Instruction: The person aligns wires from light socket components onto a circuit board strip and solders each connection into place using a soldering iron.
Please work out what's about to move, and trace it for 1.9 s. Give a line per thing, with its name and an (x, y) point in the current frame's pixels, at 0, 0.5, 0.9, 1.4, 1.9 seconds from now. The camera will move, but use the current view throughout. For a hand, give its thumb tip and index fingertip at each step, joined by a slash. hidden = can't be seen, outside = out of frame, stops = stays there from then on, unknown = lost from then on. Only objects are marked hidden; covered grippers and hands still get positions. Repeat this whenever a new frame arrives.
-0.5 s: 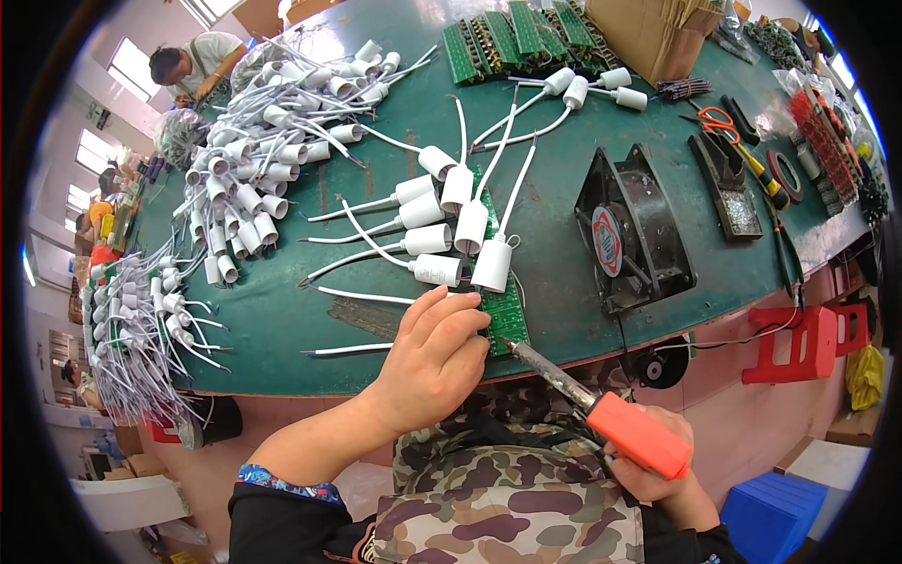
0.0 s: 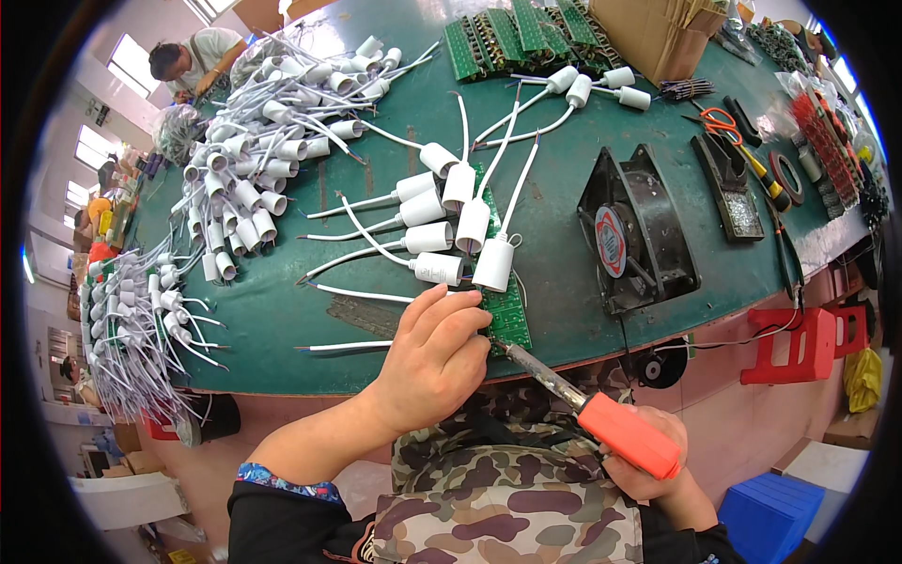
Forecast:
orange-handled soldering iron: (599, 415) (596, 418) (651, 416) (662, 420) (768, 390)
right hand: (598, 457)/(614, 410) (598, 457)/(614, 411) (632, 459)/(638, 425) (643, 458)/(645, 433) (727, 473)/(739, 406)

